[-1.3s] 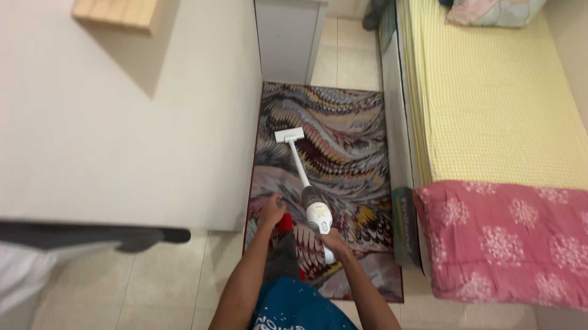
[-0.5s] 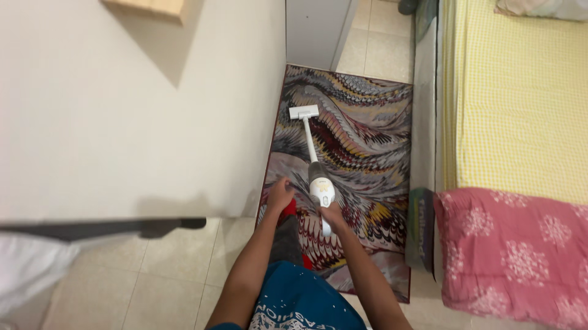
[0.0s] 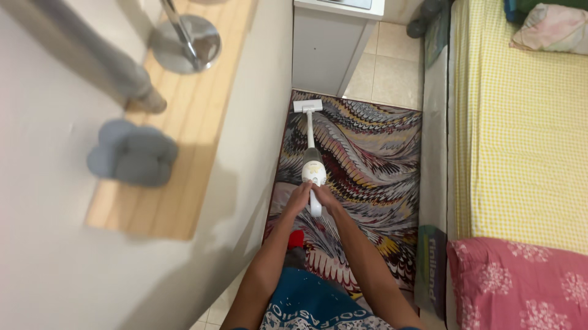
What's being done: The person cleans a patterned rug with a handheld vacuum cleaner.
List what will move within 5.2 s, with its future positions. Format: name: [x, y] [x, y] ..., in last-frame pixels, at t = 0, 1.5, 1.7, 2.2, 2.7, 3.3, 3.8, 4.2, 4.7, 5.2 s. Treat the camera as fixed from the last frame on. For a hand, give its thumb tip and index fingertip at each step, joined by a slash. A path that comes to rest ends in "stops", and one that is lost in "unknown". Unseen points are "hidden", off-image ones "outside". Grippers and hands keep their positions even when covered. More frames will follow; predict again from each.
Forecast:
white stick vacuum cleaner: [312, 158] [281, 243] [271, 255] [257, 266] [286, 220] [315, 166] [305, 202] [292, 249] [289, 265] [311, 223]
left hand: [310, 181]/[312, 184] [285, 290]/[281, 287] [274, 306]/[269, 306] [253, 320]/[250, 317] [288, 267]/[283, 266] [322, 207]/[319, 204] [308, 248]/[306, 246] [291, 300]/[290, 299] [286, 317]/[285, 314] [314, 268]/[312, 266]
right hand: [310, 183]/[307, 192] [322, 261]/[321, 263] [308, 276]/[308, 276] [292, 299]/[289, 302] [308, 250]/[305, 259] [352, 209]/[348, 222] [344, 227]/[345, 229] [334, 263]/[337, 262] [331, 276]/[338, 271] [349, 245]/[353, 242]

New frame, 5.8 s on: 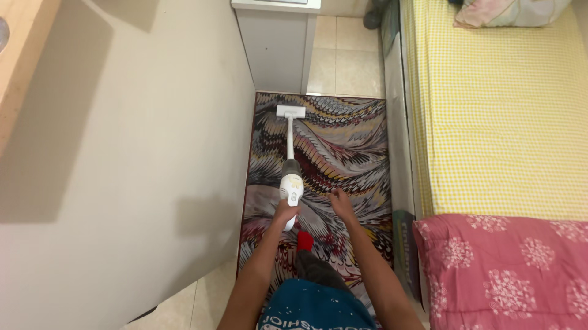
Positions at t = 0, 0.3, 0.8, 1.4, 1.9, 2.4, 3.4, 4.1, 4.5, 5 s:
white stick vacuum cleaner: [291, 169] [286, 173] [277, 237] [283, 262] [282, 203] [281, 159] [243, 254] [272, 211] [297, 170] [297, 169]
left hand: [299, 210]/[297, 208] [291, 212]/[288, 211] [288, 285]/[285, 279] [295, 314]/[294, 312] [295, 247]/[293, 247] [294, 195]/[293, 196] [247, 303]/[247, 303] [275, 258]/[275, 255] [304, 213]/[302, 211] [305, 212]/[302, 211]
right hand: [327, 191]/[331, 190] [322, 194]/[325, 194] [315, 241]/[317, 236] [315, 255]/[319, 247] [312, 208]/[318, 202] [315, 184]/[318, 183] [269, 274]/[274, 275] [297, 240]/[299, 239] [323, 214]/[323, 217] [322, 212]/[322, 216]

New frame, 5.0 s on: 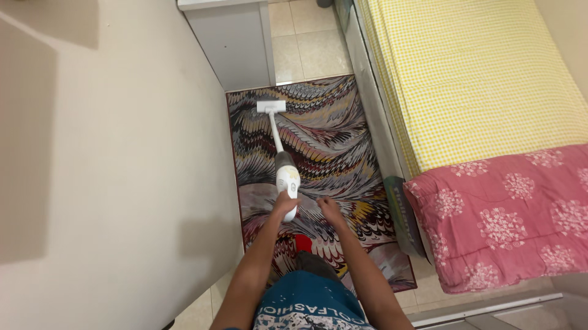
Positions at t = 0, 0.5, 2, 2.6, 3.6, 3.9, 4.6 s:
white stick vacuum cleaner: [284, 160] [275, 216] [301, 149] [299, 155] [281, 255] [278, 253] [311, 176]
left hand: [300, 200]/[297, 201] [286, 263]/[285, 261] [311, 190]/[309, 189] [307, 199]/[304, 197] [285, 303]/[285, 300] [283, 301]/[283, 296] [311, 221]/[309, 218]
right hand: [317, 196]/[318, 201] [297, 245]/[299, 249] [321, 192]/[319, 200] [324, 192]/[322, 203] [298, 280]/[296, 287] [302, 280]/[303, 287] [334, 217]/[330, 226]

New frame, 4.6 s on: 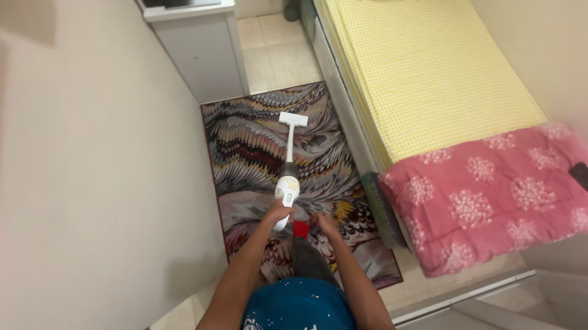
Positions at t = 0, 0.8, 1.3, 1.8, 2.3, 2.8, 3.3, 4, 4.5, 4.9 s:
white stick vacuum cleaner: [288, 171] [299, 153] [283, 205] [273, 243] [279, 247] [294, 197] [315, 145] [333, 114] [332, 146] [327, 187]
left hand: [292, 213]/[290, 211] [306, 193]/[302, 190] [288, 253]/[284, 250] [278, 293]/[274, 290] [282, 294]/[279, 292] [302, 238]/[300, 237] [325, 180]/[323, 178] [348, 145]/[343, 144] [345, 182]/[342, 181] [339, 225]/[336, 223]
right hand: [313, 207]/[310, 216] [320, 182]/[318, 192] [304, 239]/[303, 244] [297, 269]/[298, 275] [308, 280]/[313, 277] [329, 231]/[332, 234] [343, 179]/[343, 184] [368, 143]/[365, 152] [350, 162]/[346, 179] [336, 206]/[333, 221]

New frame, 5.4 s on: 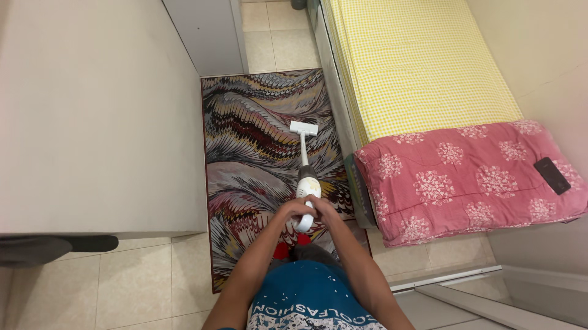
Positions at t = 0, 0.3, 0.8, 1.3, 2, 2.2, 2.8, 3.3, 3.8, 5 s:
white stick vacuum cleaner: [307, 173] [317, 169] [329, 132] [339, 102] [341, 140] [340, 165] [332, 207] [337, 199] [337, 147] [338, 64]
left hand: [315, 215]/[314, 203] [308, 191]/[300, 197] [312, 153]/[304, 160] [321, 127]/[315, 134] [316, 154]/[307, 159] [312, 179]/[306, 183] [309, 212]/[303, 198] [312, 207]/[303, 194] [316, 152]/[306, 137] [317, 71]/[309, 66]
right hand: [306, 197]/[305, 201] [317, 195]/[317, 200] [329, 153]/[330, 158] [341, 122]/[342, 127] [344, 164]/[348, 171] [342, 196]/[346, 201] [330, 244]/[337, 246] [338, 231]/[348, 237] [339, 173]/[347, 180] [345, 84]/[350, 91]

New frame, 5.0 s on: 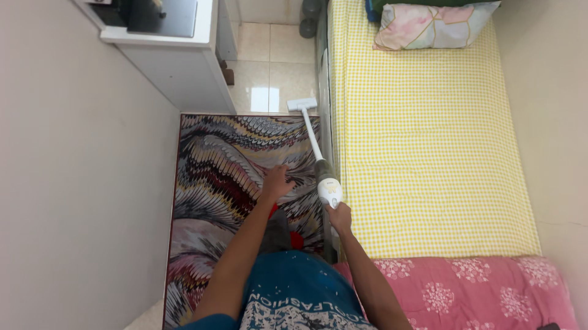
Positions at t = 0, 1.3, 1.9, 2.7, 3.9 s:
white stick vacuum cleaner: [324, 171] [318, 100] [314, 95] [313, 158] [316, 175]
left hand: [293, 183]/[287, 169] [296, 119]/[291, 111] [291, 119]/[287, 109] [282, 176]/[279, 157] [286, 202]/[279, 182]
right hand: [326, 204]/[333, 211] [317, 125]/[325, 134] [313, 119]/[322, 127] [310, 188]/[315, 198] [315, 205]/[322, 214]

